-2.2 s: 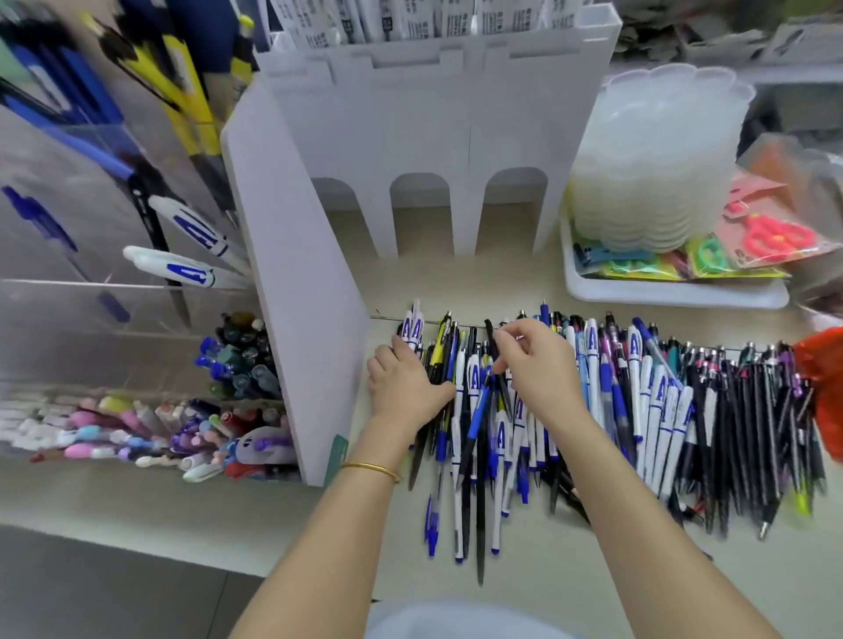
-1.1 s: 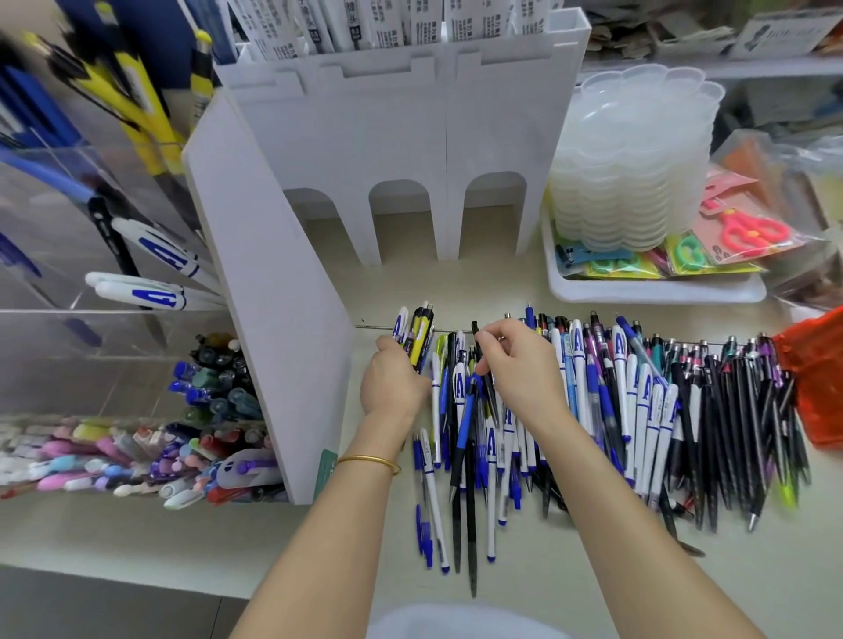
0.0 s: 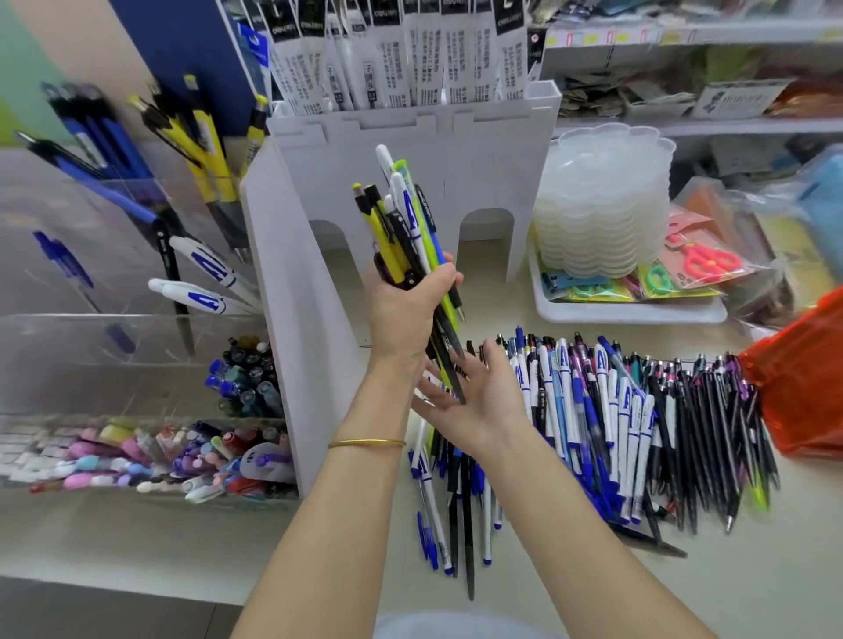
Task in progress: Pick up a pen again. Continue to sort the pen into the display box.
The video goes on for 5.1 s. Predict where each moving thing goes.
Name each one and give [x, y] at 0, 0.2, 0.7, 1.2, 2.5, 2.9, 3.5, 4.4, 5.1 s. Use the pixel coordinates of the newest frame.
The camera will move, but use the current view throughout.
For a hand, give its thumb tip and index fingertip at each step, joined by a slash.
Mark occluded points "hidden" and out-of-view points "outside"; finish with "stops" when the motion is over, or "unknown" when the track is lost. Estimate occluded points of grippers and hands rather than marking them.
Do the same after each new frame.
bunch of assorted pens: [412, 264] [427, 265] [464, 293] [467, 311] [170, 463] outside [51, 394] [80, 369] [58, 380]
black pens: hidden hidden hidden hidden [172, 438] outside [42, 364] [92, 324] [86, 269]
yellow and black pens: [386, 248] [396, 252] [440, 287] [434, 297] [118, 418] outside [37, 323] [58, 294] [29, 305]
blue pen with black grip: hidden hidden hidden [509, 283] hidden hidden hidden hidden [79, 360]
lime green pens: [424, 237] [449, 245] [495, 240] [480, 261] [194, 483] [136, 471] [54, 455] [82, 417] [55, 428]
left hand: [455, 265]/[444, 242] [481, 283]/[469, 253] [499, 323]/[475, 279] [498, 327]/[477, 284] [206, 466]/[215, 429] outside [70, 410]/[85, 372] [107, 366]/[116, 337] [92, 379]/[93, 360]
right hand: [478, 339]/[432, 349] [495, 309]/[438, 308] [484, 303]/[455, 294] [482, 304]/[464, 292] [33, 430]/[108, 391] outside outside [21, 242]/[54, 254] [54, 183]/[66, 203]

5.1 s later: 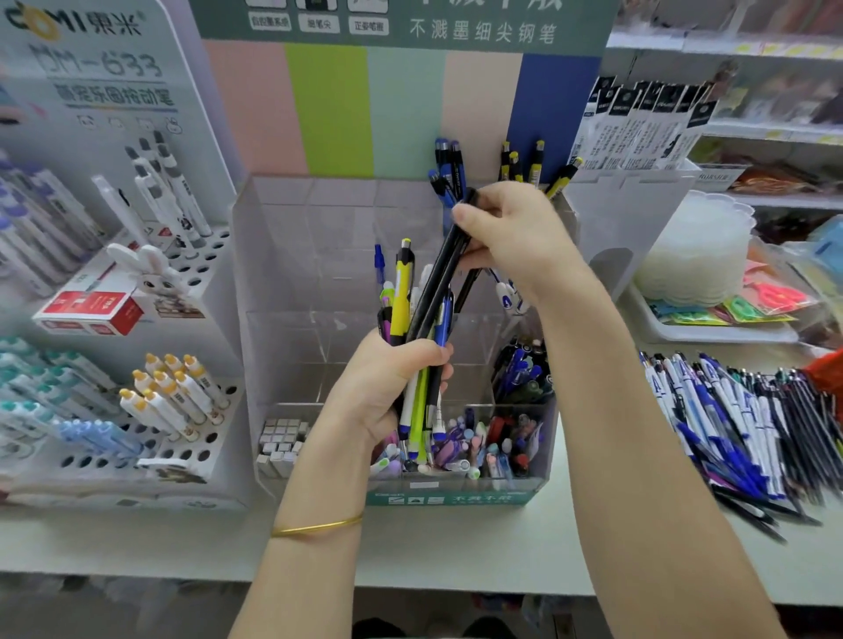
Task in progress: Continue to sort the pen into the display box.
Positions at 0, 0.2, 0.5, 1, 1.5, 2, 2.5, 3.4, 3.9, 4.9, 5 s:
bunch of assorted pens: [419, 362] [411, 363] [395, 372] [404, 371] [410, 367] [403, 368] [383, 374] [387, 380] [410, 377] [463, 339] [461, 342]
black pens: [440, 274] [488, 210] [498, 226] [459, 281] [428, 279] stops
yellow and black pens: [402, 300] [393, 306] [377, 317] [377, 319] [385, 315] [370, 316] [339, 319] [337, 318] [416, 259] [536, 194] [529, 197]
blue pen with black grip: [440, 345] [436, 347] [420, 355] [429, 357] [437, 361] [422, 361] [406, 360] hidden hidden hidden hidden
lime green pens: [419, 402] [412, 385] [393, 392] [406, 387] [419, 387] [410, 388] [391, 387] [382, 402] [399, 395] [456, 338] [456, 341]
left hand: [455, 360]/[451, 345] [435, 361]/[442, 347] [417, 371]/[424, 345] [433, 376]/[437, 347] [446, 376]/[446, 339] [440, 378]/[443, 344] [408, 333]/[436, 343] [419, 369]/[417, 358] [446, 366]/[437, 353] [507, 335]/[498, 317] [507, 337]/[494, 317]
right hand: [458, 208]/[457, 223] [533, 148]/[529, 153] [532, 176]/[537, 171] [457, 249]/[469, 224] [400, 291]/[418, 266] [422, 309]/[420, 277] [423, 299]/[416, 268] [351, 267]/[369, 268] [430, 178]/[452, 210] [534, 152]/[561, 147] [531, 157]/[563, 151]

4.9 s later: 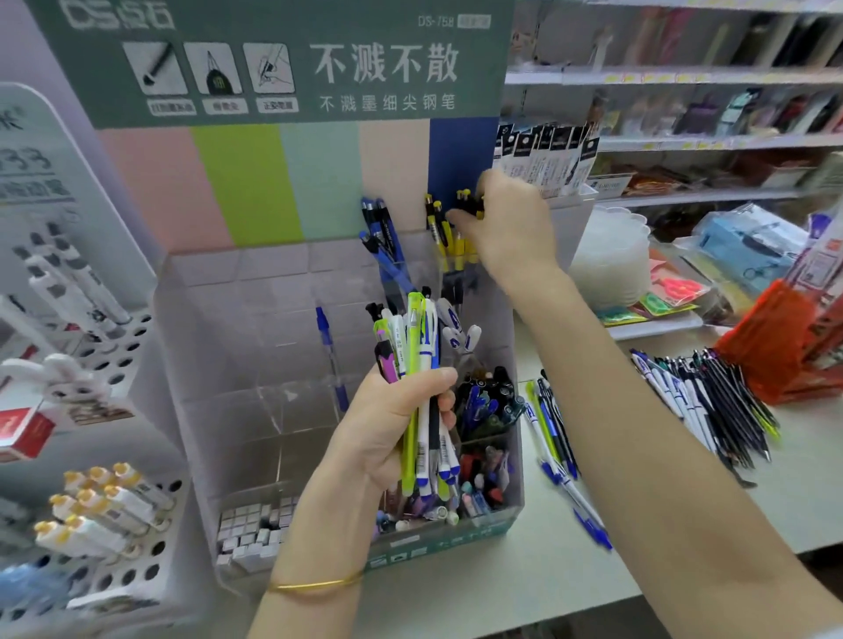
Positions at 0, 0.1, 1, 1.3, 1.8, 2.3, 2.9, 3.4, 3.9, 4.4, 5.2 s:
bunch of assorted pens: [419, 393] [417, 396] [308, 460] [276, 476] [308, 442] [344, 405] [346, 401] [335, 438] [312, 493] [312, 507] [414, 432]
blue pen with black grip: hidden hidden [313, 447] [297, 480] [375, 322] [416, 200] [396, 246] [403, 241] stops
white pens with blue clips: hidden hidden [298, 450] [274, 464] [321, 421] [363, 385] [369, 381] [370, 419] [384, 430] [376, 450] [542, 254]
pair of white pens with blue clips: hidden hidden hidden hidden hidden [332, 374] [339, 371] [334, 410] [321, 474] [314, 480] [411, 412]
lime green pens: [412, 393] [412, 396] [267, 417] [235, 437] [288, 419] [320, 403] [325, 399] [316, 438] [300, 495] [297, 506] [401, 431]
purple and black pens: [387, 366] [387, 367] hidden hidden hidden [345, 380] [352, 376] [349, 427] [333, 501] [371, 474] [430, 433]
left hand: [461, 382]/[449, 363] [461, 384]/[445, 364] [341, 432]/[356, 390] [316, 467]/[316, 429] [339, 407]/[342, 397] [371, 388]/[389, 368] [380, 380]/[392, 354] [371, 423]/[386, 392] [356, 473]/[360, 461] [348, 471]/[354, 479] [441, 412]/[457, 414]
right hand: [455, 201]/[478, 193] [453, 205]/[480, 196] [350, 338]/[336, 346] [266, 414]/[299, 404] [383, 265]/[398, 274] [411, 151]/[438, 153] [389, 216]/[416, 214] [343, 358]/[351, 380] [377, 368]/[376, 386] [332, 408]/[338, 417] [535, 204]/[530, 230]

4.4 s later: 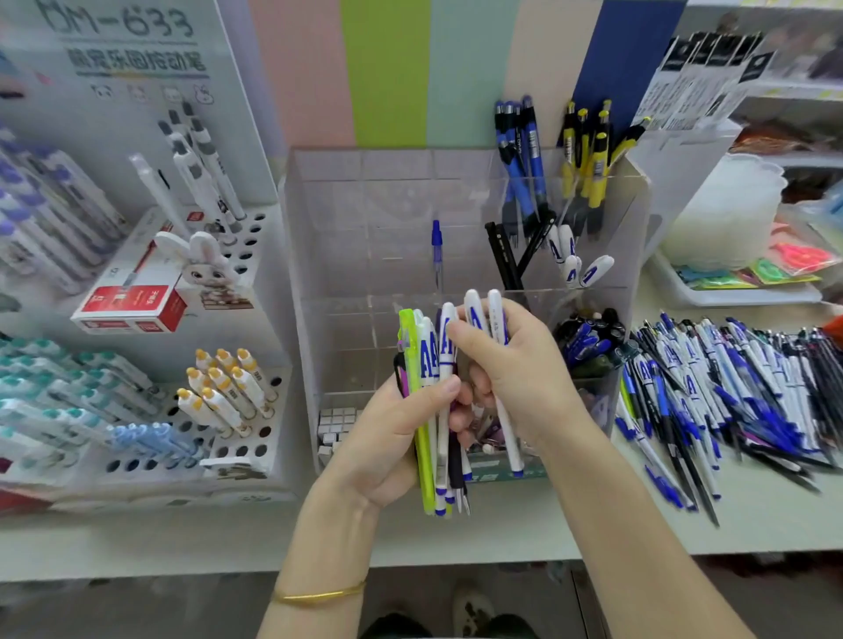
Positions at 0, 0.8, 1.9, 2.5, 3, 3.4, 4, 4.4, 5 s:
bunch of assorted pens: [432, 411] [533, 356] [507, 382] [487, 386] [475, 386] [501, 365] [526, 355] [512, 358] [404, 398]
white pens with blue clips: [490, 369] [725, 172] [573, 250] stops
pair of white pens with blue clips: [428, 389] [529, 337] [507, 366] [504, 355] [526, 297] [681, 173] [625, 217] [591, 251] [591, 251]
lime green pens: [418, 408] [519, 354] [487, 379] [469, 383] [465, 378] [489, 362] [515, 354] [505, 357] [415, 394]
purple and black pens: [484, 392] [554, 359] [531, 377] [509, 390] [498, 375] [523, 358] [550, 344] [534, 333] [403, 382]
left hand: [470, 383]/[473, 392] [560, 342]/[587, 343] [558, 379]/[568, 360] [538, 381]/[548, 367] [527, 372]/[541, 346] [549, 350]/[560, 326] [573, 330]/[566, 305] [557, 340]/[566, 316] [460, 377]/[447, 360]
right hand: [452, 321]/[457, 332] [736, 109]/[722, 140] [508, 287]/[515, 294] [479, 322]/[500, 301] [539, 236]/[550, 240] [736, 115]/[762, 118] [617, 188]/[638, 185] [623, 202]/[635, 180] [407, 322]/[410, 299]

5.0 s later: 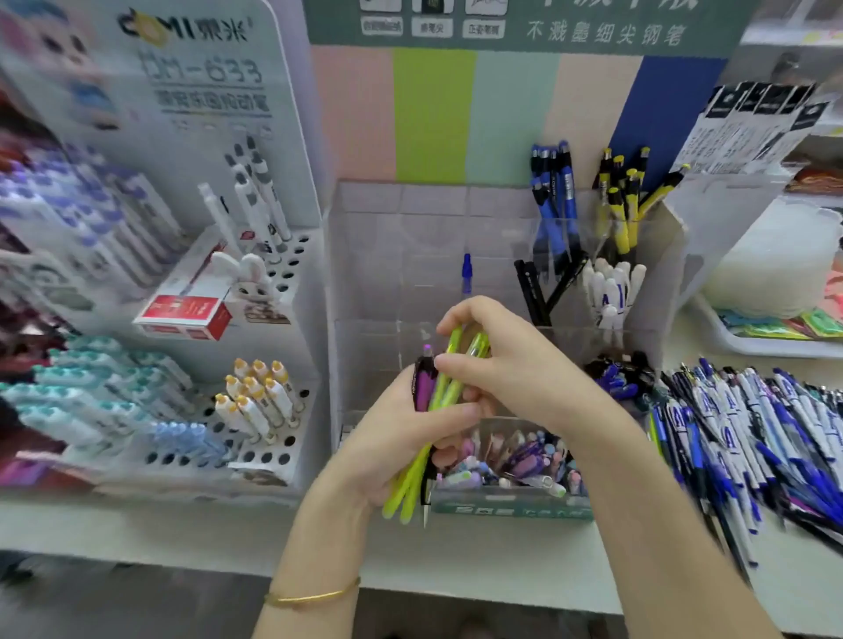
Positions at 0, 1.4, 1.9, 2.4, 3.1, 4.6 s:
bunch of assorted pens: [424, 424] [306, 417] [340, 352] hidden hidden hidden
lime green pens: [435, 422] [349, 404] [349, 404] [349, 404] [349, 404] hidden
purple and black pens: [424, 408] [305, 417] [338, 352] [382, 114] [342, 194] hidden
left hand: [480, 410]/[469, 390] [333, 383]/[350, 373] [383, 321]/[403, 321] [381, 245]/[389, 242] [415, 269]/[430, 264] [699, 427]/[636, 400]
right hand: [433, 351]/[437, 329] [322, 319]/[320, 299] [334, 304]/[335, 298] [366, 60]/[387, 62] [443, 167]/[445, 145] [772, 396]/[760, 391]

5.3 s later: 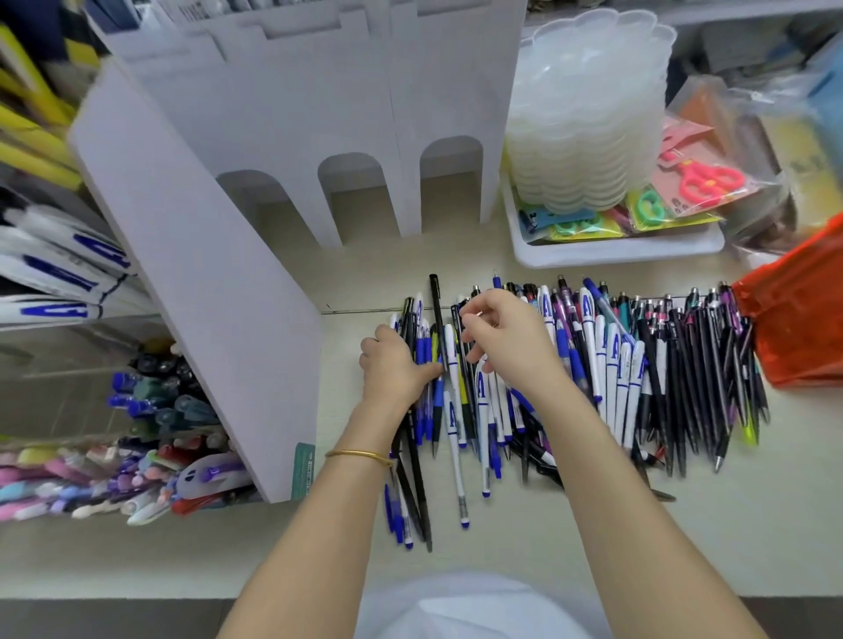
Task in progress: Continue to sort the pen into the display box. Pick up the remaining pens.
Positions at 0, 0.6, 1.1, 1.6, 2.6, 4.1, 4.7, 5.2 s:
bunch of blue, black and yellow pens: [419, 375] [421, 370] [426, 362] [421, 360] [416, 242] [455, 242] [456, 259] [408, 286]
left hand: [441, 362]/[391, 335] [438, 368]/[401, 340] [431, 360]/[407, 334] [429, 352]/[405, 336] [449, 230]/[408, 191] [497, 263]/[466, 226] [506, 299]/[471, 254] [460, 327]/[432, 284]
right hand: [470, 313]/[461, 311] [464, 312]/[454, 310] [475, 314]/[465, 314] [477, 314]/[468, 313] [506, 269]/[446, 279] [485, 247]/[444, 232] [519, 281]/[447, 261] [486, 329]/[422, 307]

